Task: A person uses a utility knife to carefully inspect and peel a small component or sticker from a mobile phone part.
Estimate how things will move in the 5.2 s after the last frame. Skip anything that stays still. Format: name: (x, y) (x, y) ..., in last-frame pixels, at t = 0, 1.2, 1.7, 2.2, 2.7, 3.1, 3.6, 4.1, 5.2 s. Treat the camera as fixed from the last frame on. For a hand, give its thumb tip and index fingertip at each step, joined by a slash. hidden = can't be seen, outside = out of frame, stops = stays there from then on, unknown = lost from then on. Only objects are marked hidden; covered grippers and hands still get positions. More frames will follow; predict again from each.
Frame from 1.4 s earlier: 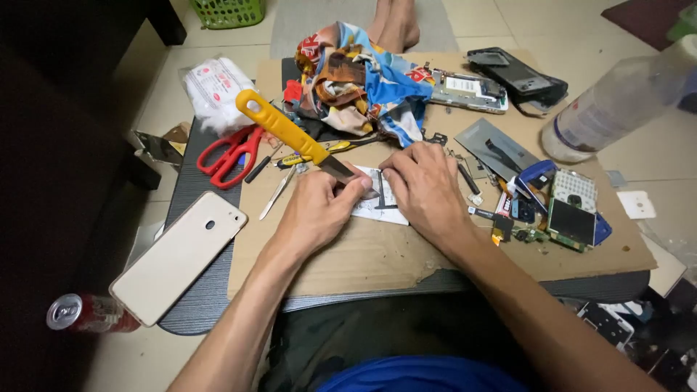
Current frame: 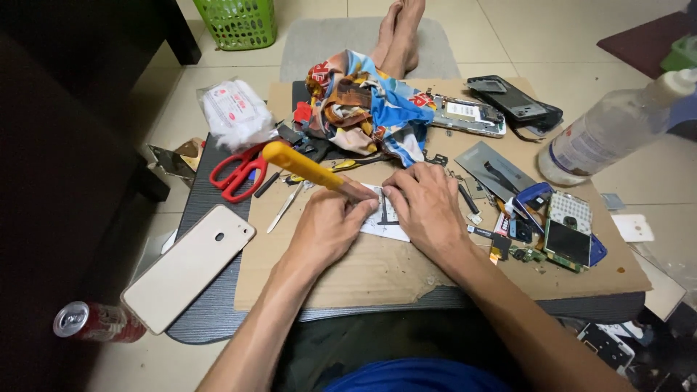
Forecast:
yellow-handled knife: (322, 176) (331, 169) (333, 170) (326, 165) (329, 175) (325, 163) (329, 154) stops
left hand: (369, 209)/(374, 204) (372, 210)/(374, 210) (377, 209)/(358, 224) (368, 201)/(370, 207) (374, 213)/(373, 207) stops

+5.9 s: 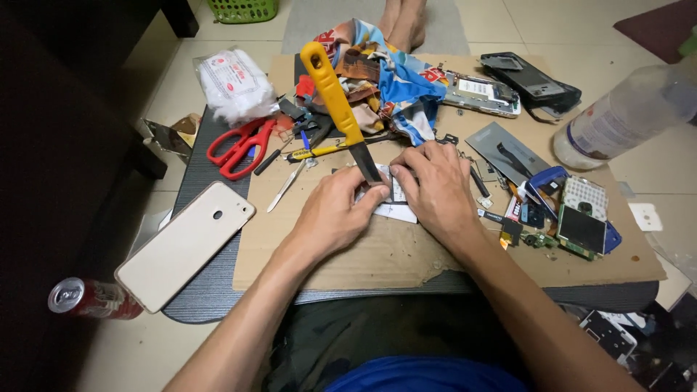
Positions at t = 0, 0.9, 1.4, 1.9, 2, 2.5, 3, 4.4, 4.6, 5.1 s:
yellow-handled knife: (346, 124) (343, 119) (343, 116) (343, 115) (340, 118) (336, 118) (339, 116) (353, 102) (355, 101) (365, 100)
left hand: (380, 191)/(383, 188) (381, 189)/(383, 188) (377, 185)/(381, 186) (379, 185)/(379, 188) (376, 182)/(379, 185) (377, 182)/(378, 183) (378, 182)/(380, 183) stops

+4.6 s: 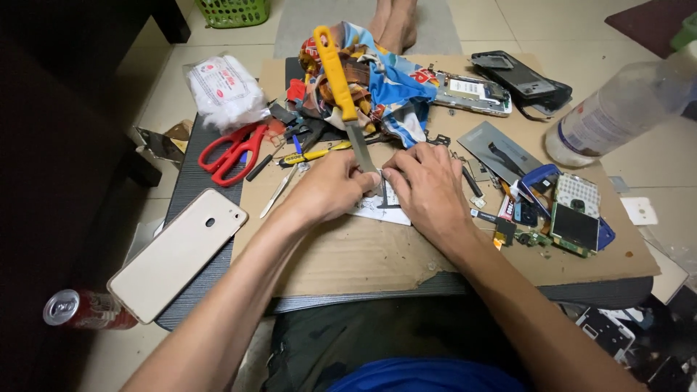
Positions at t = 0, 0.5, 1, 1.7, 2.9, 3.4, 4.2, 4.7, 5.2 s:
yellow-handled knife: (345, 106) (355, 105) (348, 104) (360, 106) (351, 102) (351, 105) (353, 107) (358, 117) (334, 133)
left hand: (371, 178)/(373, 183) (374, 183)/(376, 185) (372, 180)/(372, 181) (375, 186)/(380, 183) (372, 181)/(376, 183) (374, 182)/(376, 182) (373, 185)/(375, 190) (379, 184)/(377, 191) (372, 198)/(368, 206)

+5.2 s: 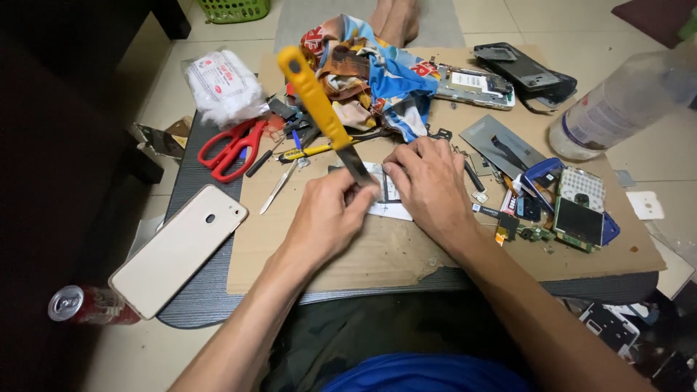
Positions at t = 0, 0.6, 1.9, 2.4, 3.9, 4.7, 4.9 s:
yellow-handled knife: (332, 127) (288, 153) (313, 223) (320, 230) stops
left hand: (372, 193)/(367, 201) (351, 174)/(360, 163) (360, 188)/(353, 188) (364, 199)/(354, 196) (366, 201)/(356, 200) (367, 196)/(356, 196) (364, 195)/(356, 195)
right hand: (387, 165)/(389, 166) (396, 160)/(406, 151) (419, 164)/(410, 161) (391, 190)/(399, 169) stops

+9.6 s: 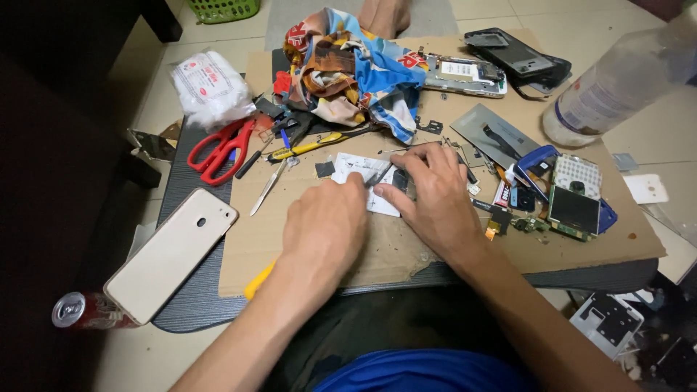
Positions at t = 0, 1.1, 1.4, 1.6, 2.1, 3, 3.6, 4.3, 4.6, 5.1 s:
yellow-handled knife: (313, 233) (299, 231) (272, 186) (278, 167) (279, 165) (279, 170) (281, 179) (294, 176) (297, 180) (284, 188)
left hand: (355, 194)/(350, 188) (341, 184)/(333, 190) (331, 176)/(343, 181) (345, 178)/(348, 180) (359, 181)/(357, 182) (362, 175)/(352, 175) (363, 186)/(353, 184) (346, 172)/(361, 150) (340, 170)/(363, 170) (328, 157)/(347, 151)
right hand: (379, 184)/(392, 162) (380, 189)/(381, 164) (388, 188)/(378, 168) (387, 181)/(379, 165) (384, 184)/(378, 165) (382, 181)/(375, 164) (383, 181)/(377, 163) (376, 188)/(379, 158) (372, 186)/(379, 165) (371, 188)/(380, 166)

